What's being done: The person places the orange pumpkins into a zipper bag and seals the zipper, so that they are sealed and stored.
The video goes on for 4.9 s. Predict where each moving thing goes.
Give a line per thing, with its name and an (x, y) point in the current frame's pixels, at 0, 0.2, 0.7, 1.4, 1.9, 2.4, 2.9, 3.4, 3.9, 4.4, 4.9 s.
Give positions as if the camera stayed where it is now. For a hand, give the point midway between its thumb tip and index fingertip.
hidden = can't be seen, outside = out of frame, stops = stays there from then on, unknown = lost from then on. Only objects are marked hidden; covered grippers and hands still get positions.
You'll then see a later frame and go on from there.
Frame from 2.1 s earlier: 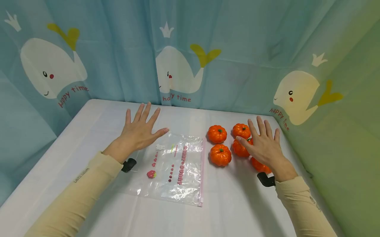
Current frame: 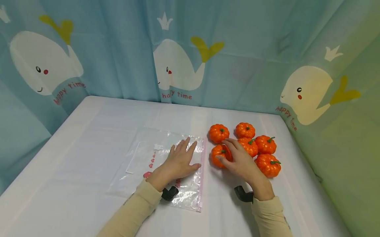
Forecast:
clear zipper bag with pink print: (160, 168) (160, 168) (160, 168) (160, 168) (151, 164) (149, 163) (150, 165) (151, 165) (152, 165) stops
small orange pumpkin: (221, 156) (221, 156) (221, 155) (218, 155) (217, 155) (217, 154) (217, 155) (217, 155) (212, 154) (207, 156) (207, 153)
right hand: (220, 150) (219, 152) (219, 154) (216, 154) (216, 155) (216, 155) (216, 155) (216, 155) (212, 154) (206, 157) (207, 154)

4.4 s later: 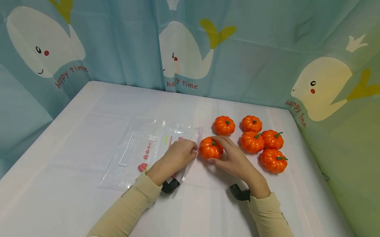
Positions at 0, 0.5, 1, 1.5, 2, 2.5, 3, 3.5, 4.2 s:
clear zipper bag with pink print: (154, 157) (156, 156) (160, 143) (165, 140) (167, 143) (168, 145) (166, 144) stops
small orange pumpkin: (211, 149) (211, 147) (210, 150) (208, 146) (209, 142) (206, 142) (202, 144) (199, 143) (195, 139)
left hand: (196, 152) (196, 153) (195, 144) (195, 138) (197, 139) (198, 142) (195, 141) stops
right hand: (210, 150) (211, 147) (208, 150) (210, 147) (213, 145) (212, 146) (204, 158) (205, 153) (200, 151)

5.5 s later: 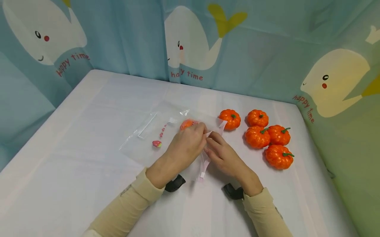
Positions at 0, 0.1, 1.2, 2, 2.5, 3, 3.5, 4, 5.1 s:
clear zipper bag with pink print: (172, 136) (170, 135) (166, 133) stops
small orange pumpkin: (229, 120) (229, 120) (229, 120) (228, 123) (229, 124) (232, 125) (231, 129) (220, 136) (212, 140)
right hand: (203, 145) (204, 145) (236, 122) (229, 126) (229, 124) (229, 124) (228, 129) (217, 136) (213, 141)

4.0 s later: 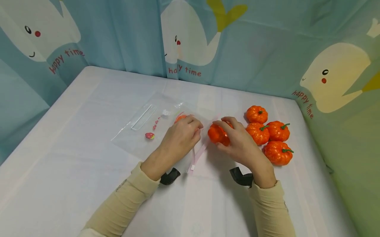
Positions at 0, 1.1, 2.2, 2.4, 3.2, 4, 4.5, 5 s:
small orange pumpkin: (183, 124) (183, 124) (183, 124) (183, 124) (177, 121) (173, 117) (173, 116) (172, 112)
small orange pumpkin: (219, 133) (211, 137) (207, 137) (206, 137) (200, 136) (195, 128) (195, 128) (191, 127)
left hand: (200, 129) (198, 132) (204, 132) (202, 132) (205, 135) (203, 132) (201, 128) (201, 128)
right hand: (216, 134) (212, 139) (209, 138) (211, 142) (207, 144) (207, 138) (205, 149) (200, 150)

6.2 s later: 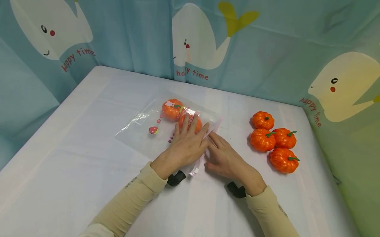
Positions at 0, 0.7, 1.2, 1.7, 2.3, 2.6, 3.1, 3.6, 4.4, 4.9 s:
small orange pumpkin: (262, 140) (262, 140) (261, 139) (261, 138) (259, 138) (258, 137) (254, 137) (240, 138) (216, 145) (217, 144)
right hand: (204, 151) (248, 134) (261, 134) (259, 136) (257, 136) (255, 136) (250, 135) (236, 139) (213, 144) (218, 144)

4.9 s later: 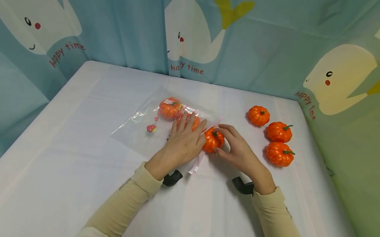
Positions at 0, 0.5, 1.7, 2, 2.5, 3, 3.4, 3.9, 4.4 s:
small orange pumpkin: (170, 109) (170, 108) (168, 105) (166, 104) (163, 101) (161, 100) stops
small orange pumpkin: (188, 122) (187, 122) (182, 118) (181, 117) (180, 114) stops
small orange pumpkin: (213, 140) (210, 138) (206, 137) (204, 136) (201, 129) (199, 124) stops
right hand: (215, 140) (212, 140) (211, 146) (207, 150) (205, 146) (204, 143) (206, 142) (224, 143) (258, 135)

